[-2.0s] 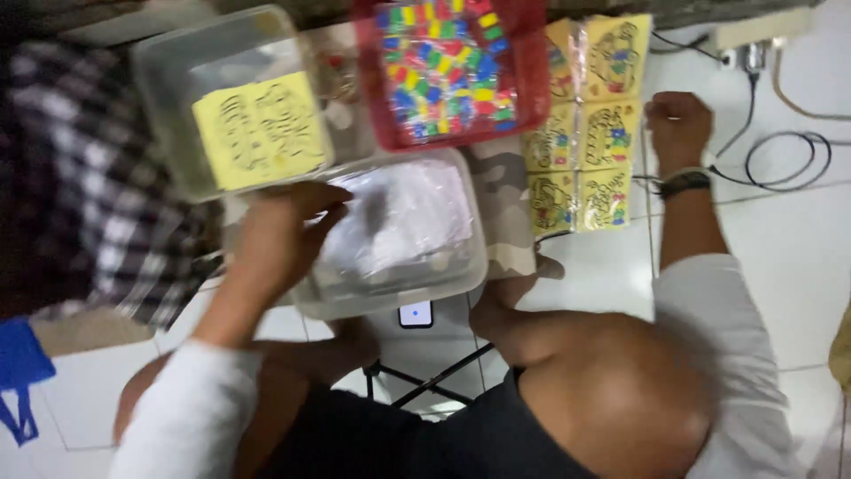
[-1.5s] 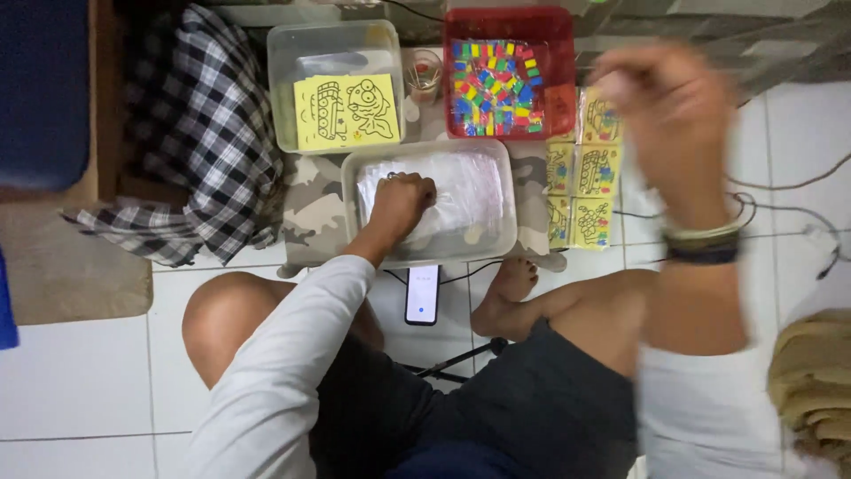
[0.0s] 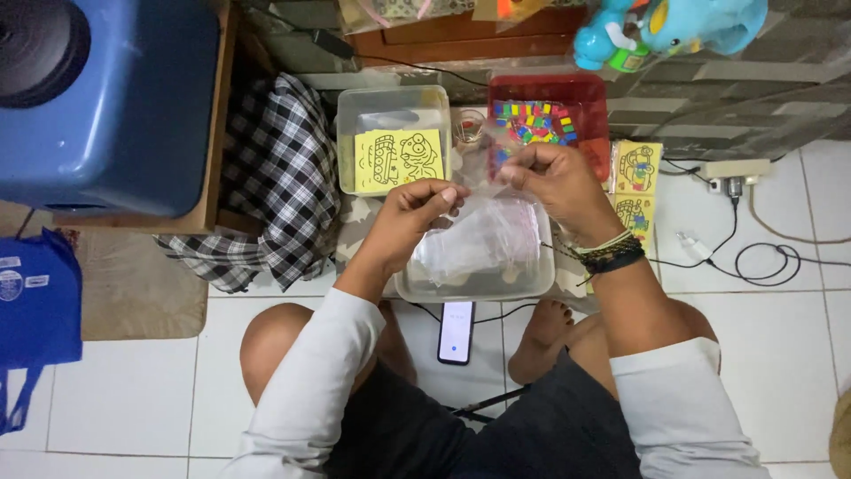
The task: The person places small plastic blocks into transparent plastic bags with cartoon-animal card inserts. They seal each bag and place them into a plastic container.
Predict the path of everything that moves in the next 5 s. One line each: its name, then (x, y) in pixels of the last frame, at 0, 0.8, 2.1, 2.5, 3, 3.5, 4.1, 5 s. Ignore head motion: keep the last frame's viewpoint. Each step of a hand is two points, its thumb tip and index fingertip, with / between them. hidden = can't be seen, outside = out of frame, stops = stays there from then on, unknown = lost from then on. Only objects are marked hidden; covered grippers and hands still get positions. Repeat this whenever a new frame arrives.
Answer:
clear plastic bag: (484, 173) (479, 166) (447, 186) (454, 194) (427, 151) (353, 87) (347, 84) (438, 156)
yellow fish card: (420, 156) (420, 156) (420, 156) (420, 156) hidden hidden (426, 160) (513, 94)
left hand: (451, 193)/(462, 190) (457, 199)/(461, 188) (458, 252)/(419, 117) (439, 219)/(440, 197) (409, 172)/(410, 150) (350, 126)/(339, 105) (345, 121)/(333, 100) (411, 168)/(412, 148)
right hand: (499, 173)/(501, 166) (513, 154)/(514, 128) (467, 187)/(468, 138) (469, 186)/(467, 165) (433, 164)/(435, 153) (418, 180)/(422, 141) (440, 144)/(434, 126) (555, 101)/(570, 107)

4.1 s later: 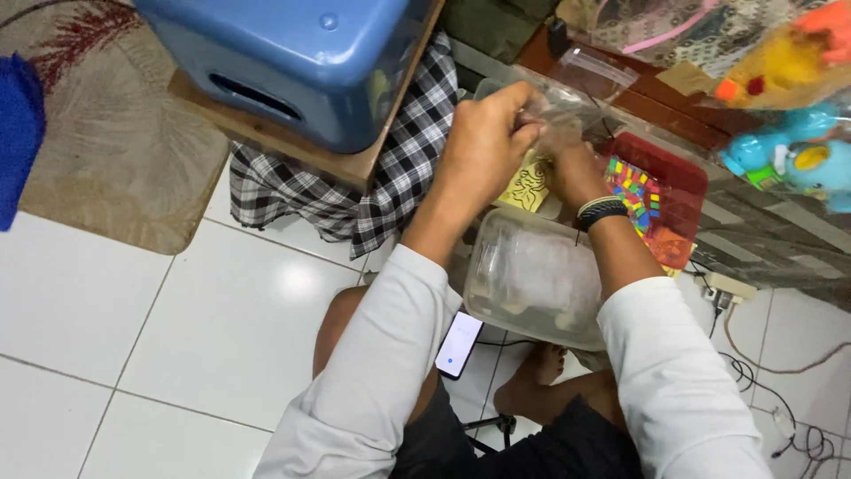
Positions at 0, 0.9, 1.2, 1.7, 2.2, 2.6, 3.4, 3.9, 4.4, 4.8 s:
clear plastic bag: (572, 100) (612, 208) (611, 212) (555, 103) (572, 103) (579, 99) (579, 94) (572, 102) (639, 216) (635, 230)
yellow fish card: (528, 184) (723, 187) (722, 185) (523, 168) hidden hidden hidden (624, 173) (728, 180) (703, 196)
left hand: (542, 133)/(545, 107) (581, 208)/(589, 189) (578, 207)/(585, 181) (538, 142)/(536, 122) (549, 137)/(550, 116) (553, 135)/(554, 113) (559, 133)/(559, 112) (546, 140)/(549, 116) (608, 231)/(621, 210) (614, 227)/(622, 210)
right hand: (543, 172)/(542, 152) (762, 212)/(772, 224) (767, 206)/(762, 203) (554, 155)/(557, 137) (509, 167)/(515, 149) (510, 173)/(519, 144) (518, 174)/(528, 151) (665, 176)/(670, 173) (788, 199)/(787, 201) (769, 205)/(772, 200)

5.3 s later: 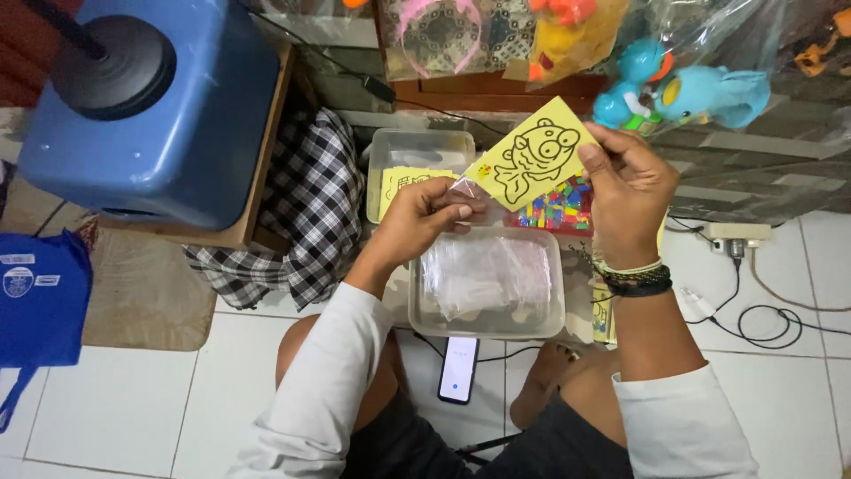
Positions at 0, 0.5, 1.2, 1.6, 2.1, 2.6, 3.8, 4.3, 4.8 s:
clear plastic bag: (489, 200) (486, 204) (490, 204) (489, 197) (491, 199) (500, 196) (479, 217) (465, 232) (484, 178)
yellow fish card: (532, 154) (526, 157) (517, 152) (542, 141) (535, 160) (508, 182) (475, 220) (457, 241) (473, 179)
left hand: (467, 208)/(476, 190) (466, 205)/(476, 192) (467, 204)/(479, 196) (463, 206)/(479, 192) (462, 205)/(478, 190) (471, 208)/(480, 197) (467, 209)/(475, 194) (467, 209)/(478, 194) (451, 189)/(443, 172)
right hand: (583, 143)/(590, 125) (579, 146)/(585, 140) (569, 149)/(577, 148) (586, 144)/(595, 145) (583, 151)/(590, 148) (550, 162)/(558, 154) (508, 206)/(510, 195) (487, 234)/(491, 213) (520, 175)/(525, 171)

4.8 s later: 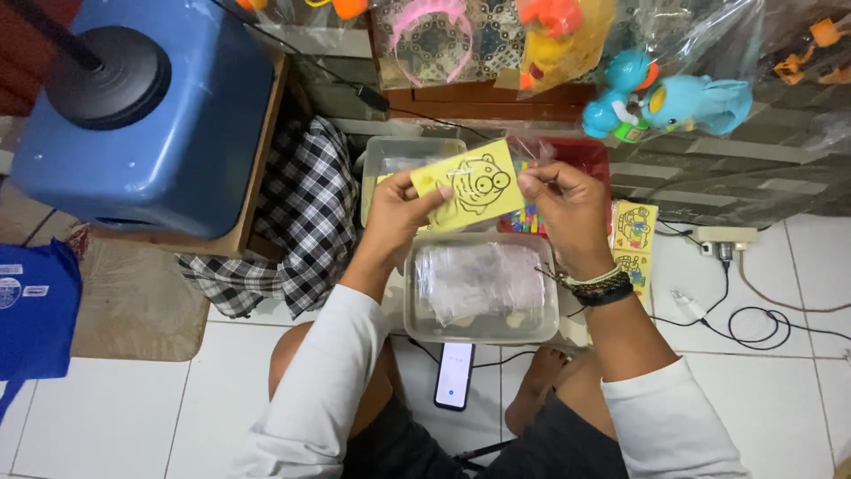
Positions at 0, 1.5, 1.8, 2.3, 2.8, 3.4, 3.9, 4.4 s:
clear plastic bag: (479, 182) (483, 186) (480, 189) (455, 172) (446, 169) (460, 172) (472, 175) (484, 185)
yellow fish card: (468, 184) (472, 186) (467, 190) (444, 174) (431, 170) (445, 173) (457, 175) (467, 186)
strip of small colored blocks: hidden hidden hidden hidden hidden hidden (584, 182) (546, 199)
left hand: (447, 193)/(439, 177) (432, 177)/(434, 168) (444, 183)/(443, 172) (431, 178)/(422, 162) (417, 175)/(410, 156) (414, 173)/(402, 181) (442, 179)/(436, 160) (451, 186)/(443, 164)
right hand: (514, 179)/(518, 175) (541, 212)/(512, 193) (521, 215)/(504, 200) (529, 182)/(532, 193) (526, 212)/(531, 204) (587, 190)/(584, 192) (604, 190)/(606, 181) (559, 197)/(558, 185)

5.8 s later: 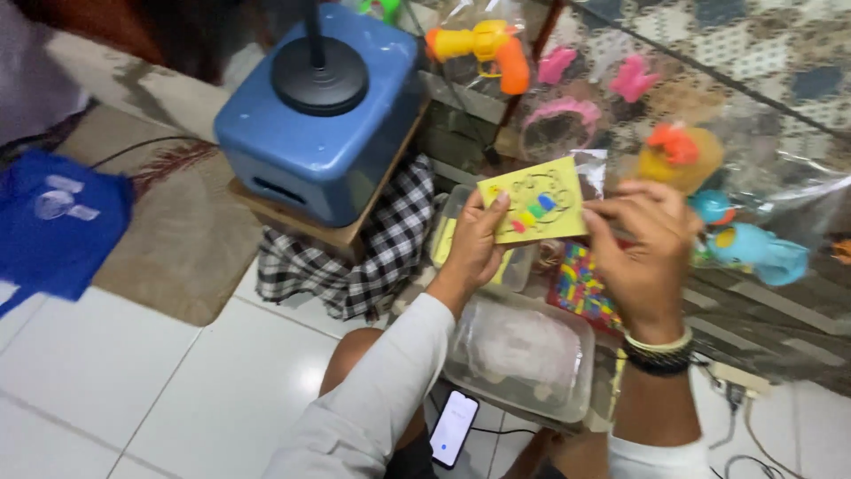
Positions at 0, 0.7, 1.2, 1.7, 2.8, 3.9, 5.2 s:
clear plastic bag: (540, 198) (558, 216) (566, 229) (562, 229) (563, 211) (538, 194) (545, 183)
yellow fish card: (532, 201) (547, 218) (555, 227) (551, 228) (553, 210) (523, 193) (529, 183)
strip of small colored blocks: (533, 213) (528, 217) (539, 225) (544, 243) (537, 229) (519, 214) (525, 205)
left hand: (503, 195)/(505, 189) (512, 197)/(519, 193) (520, 204)/(531, 198) (518, 202)/(528, 198) (522, 200)/(526, 193) (506, 192)/(504, 186) (512, 184)/(510, 180)
right hand: (582, 213)/(581, 209) (572, 247)/(579, 207) (552, 257)/(563, 242) (537, 260)/(554, 230) (556, 241)/(553, 228) (590, 251)/(593, 243) (639, 212)/(646, 205)

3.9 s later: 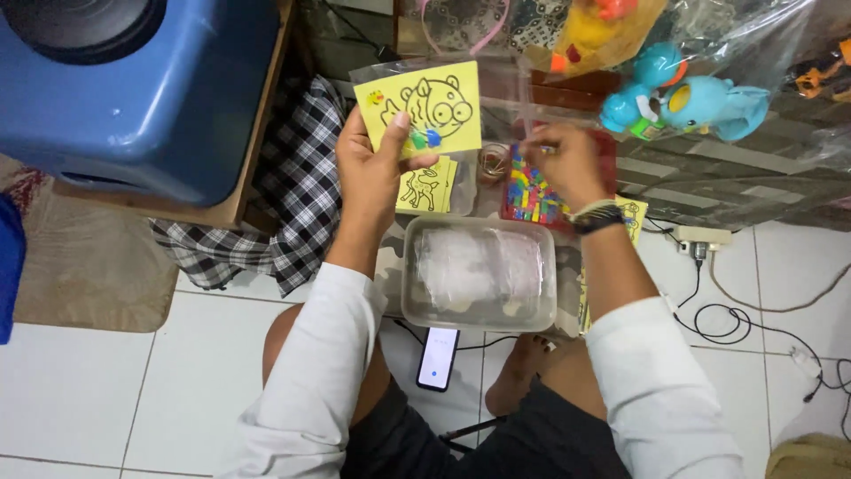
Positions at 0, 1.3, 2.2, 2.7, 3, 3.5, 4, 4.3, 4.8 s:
clear plastic bag: (439, 106) (440, 93) (489, 119) (486, 127) (482, 125) (487, 126) (475, 116) (481, 111) (488, 204)
yellow fish card: (420, 110) (421, 97) (473, 121) (473, 129) (469, 128) (474, 128) (459, 119) (462, 115) (485, 212)
strip of small colored blocks: (423, 138) (423, 127) (470, 148) (471, 156) (467, 152) (474, 153) (461, 147) (470, 143) (497, 232)
small thin stick: hidden (548, 108) (532, 118) (520, 129) (514, 128) (501, 134) hidden hidden hidden
left hand: (398, 115)/(395, 107) (399, 104)/(398, 97) (451, 122)/(448, 114) (469, 138)/(453, 122) (466, 134)/(447, 120) (473, 137)/(453, 123) (455, 126)/(438, 117) (460, 127)/(441, 116) (474, 177)/(472, 148)
right hand: (524, 154)/(526, 143) (567, 96)/(573, 85) (556, 114)/(566, 109) (533, 128)/(529, 119) (556, 133)/(533, 113) (513, 146)/(513, 129) (536, 128)/(535, 132) (550, 129)/(544, 102) (515, 182)/(515, 184)

